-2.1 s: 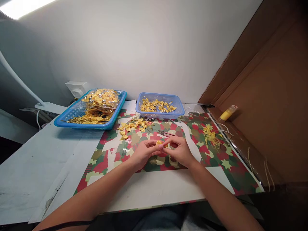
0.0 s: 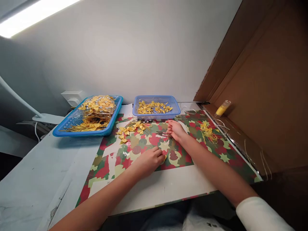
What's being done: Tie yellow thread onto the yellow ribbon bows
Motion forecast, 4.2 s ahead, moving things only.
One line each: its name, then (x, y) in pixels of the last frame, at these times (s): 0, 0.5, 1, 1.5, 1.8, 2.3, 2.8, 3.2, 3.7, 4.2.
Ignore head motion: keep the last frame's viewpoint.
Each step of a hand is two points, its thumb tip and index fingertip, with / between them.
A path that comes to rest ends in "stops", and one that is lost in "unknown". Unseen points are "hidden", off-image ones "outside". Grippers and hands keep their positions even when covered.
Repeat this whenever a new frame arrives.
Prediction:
piece of yellow thread: (168, 141) (161, 140) (161, 141) hidden hidden hidden hidden hidden (159, 148) (157, 138)
left hand: (162, 160)/(163, 161) (165, 155)/(162, 159) (164, 156)/(162, 160) (169, 161)/(163, 157) (168, 160)/(164, 157) (156, 148)/(151, 155) (155, 148)/(152, 154) (150, 139)/(145, 131) (156, 144)/(156, 146) (151, 138)/(152, 146)
right hand: (166, 121)/(168, 122) (157, 123)/(158, 122) (155, 122)/(156, 122) (154, 126)/(152, 124) (148, 124)/(146, 123) (150, 122)/(149, 123) (151, 119)/(149, 120) (162, 125)/(159, 125) (168, 136)/(164, 137) (166, 136)/(161, 137)

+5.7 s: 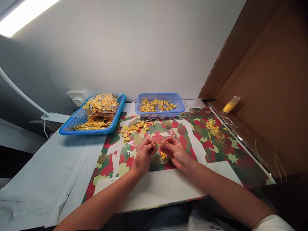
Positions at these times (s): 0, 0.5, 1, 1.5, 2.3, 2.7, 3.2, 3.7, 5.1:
piece of yellow thread: (157, 145) (159, 148) (162, 145) (164, 146) (165, 146) (165, 146) (166, 146) (165, 146) (168, 150)
left hand: (152, 144)/(152, 147) (155, 147)/(156, 152) (162, 147)/(159, 143) (161, 144)/(162, 147) (160, 143)/(162, 146) (161, 144)/(163, 146) (161, 145)/(162, 147) (161, 144)/(161, 149) (164, 153)/(160, 153)
right hand: (162, 143)/(166, 142) (162, 143)/(164, 143) (164, 141)/(167, 141) (162, 143)/(165, 142) (163, 141)/(167, 143) (163, 141)/(166, 142) (162, 142)/(166, 143) (162, 142)/(166, 143) (169, 146)/(174, 152)

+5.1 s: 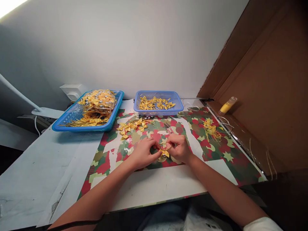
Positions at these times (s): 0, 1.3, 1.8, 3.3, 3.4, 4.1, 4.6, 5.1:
yellow ribbon bow: (165, 153) (160, 144) (161, 141) (163, 140) (163, 140) (163, 140) (160, 142) (159, 148)
left hand: (162, 151)/(158, 151) (163, 145)/(159, 150) (162, 143)/(162, 145) (162, 143)/(162, 146) (162, 143)/(162, 146) (162, 143)/(162, 147) (155, 139)/(160, 137) (162, 139)/(161, 145)
right hand: (167, 144)/(173, 150) (165, 143)/(168, 149) (165, 142)/(168, 148) (163, 143)/(166, 150) (163, 143)/(166, 150) (164, 142)/(166, 148) (166, 142)/(168, 148) (163, 146)/(167, 151)

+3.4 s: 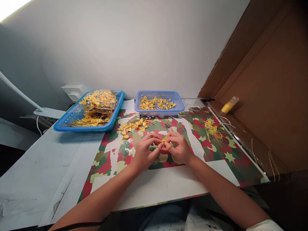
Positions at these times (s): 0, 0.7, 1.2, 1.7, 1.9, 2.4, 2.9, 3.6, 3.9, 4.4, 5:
yellow ribbon bow: (164, 140) (163, 140) (161, 142) (160, 148) (159, 149) (162, 141) (161, 143) stops
left hand: (163, 143)/(163, 147) (163, 143)/(163, 147) (156, 139)/(161, 137) (163, 139)/(162, 145) (158, 134)/(159, 142) (163, 142)/(160, 151) (164, 145)/(155, 152) (164, 146)/(157, 153) (163, 145)/(156, 153) (160, 144)/(154, 151) (161, 149)/(156, 155)

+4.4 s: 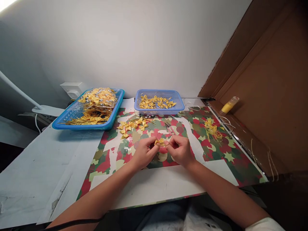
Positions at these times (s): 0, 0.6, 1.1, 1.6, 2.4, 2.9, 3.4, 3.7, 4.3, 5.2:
yellow ribbon bow: (160, 142) (161, 143) (157, 140) (151, 134) (157, 140) (154, 133) (154, 138) (162, 147) (162, 140) (156, 134)
piece of yellow thread: (163, 145) (163, 144) (162, 142) (162, 135) (168, 138) (160, 142) (162, 139) (167, 143) (166, 142) (163, 143)
left hand: (160, 144)/(153, 150) (161, 148)/(155, 154) (155, 140)/(148, 146) (149, 135)/(145, 141) (156, 141)/(156, 144) (152, 134)/(151, 134) (152, 139)/(149, 141) (162, 148)/(158, 150) (160, 141)/(158, 142) (156, 135)/(156, 136)
right hand: (164, 144)/(172, 151) (161, 144)/(163, 149) (165, 142)/(164, 147) (178, 137)/(176, 143) (184, 130)/(185, 135) (168, 139)/(170, 142) (172, 130)/(175, 133) (170, 128)/(173, 131) (167, 131)/(168, 134) (169, 134)/(170, 139)

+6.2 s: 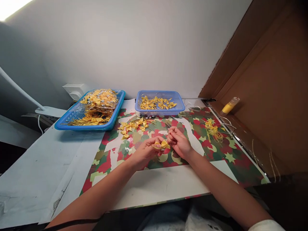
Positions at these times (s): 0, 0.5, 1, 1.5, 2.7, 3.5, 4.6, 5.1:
yellow ribbon bow: (162, 145) (164, 145) (158, 138) (156, 138) (157, 140) stops
piece of yellow thread: (167, 140) (165, 140) (162, 144) (159, 142) (157, 151) (157, 151) (158, 150) (160, 145)
left hand: (163, 146)/(157, 151) (165, 147)/(159, 151) (160, 138)/(153, 143) (156, 139)/(151, 146) (157, 141)/(152, 150) (158, 142)/(153, 150) (160, 142)/(154, 150) (160, 142)/(154, 146)
right hand: (170, 130)/(171, 133) (167, 131)/(168, 135) (168, 140)/(166, 141) (168, 141)/(164, 142) (168, 143)/(165, 144) (168, 142)/(165, 145) (165, 142)/(162, 145) (164, 138)/(163, 142)

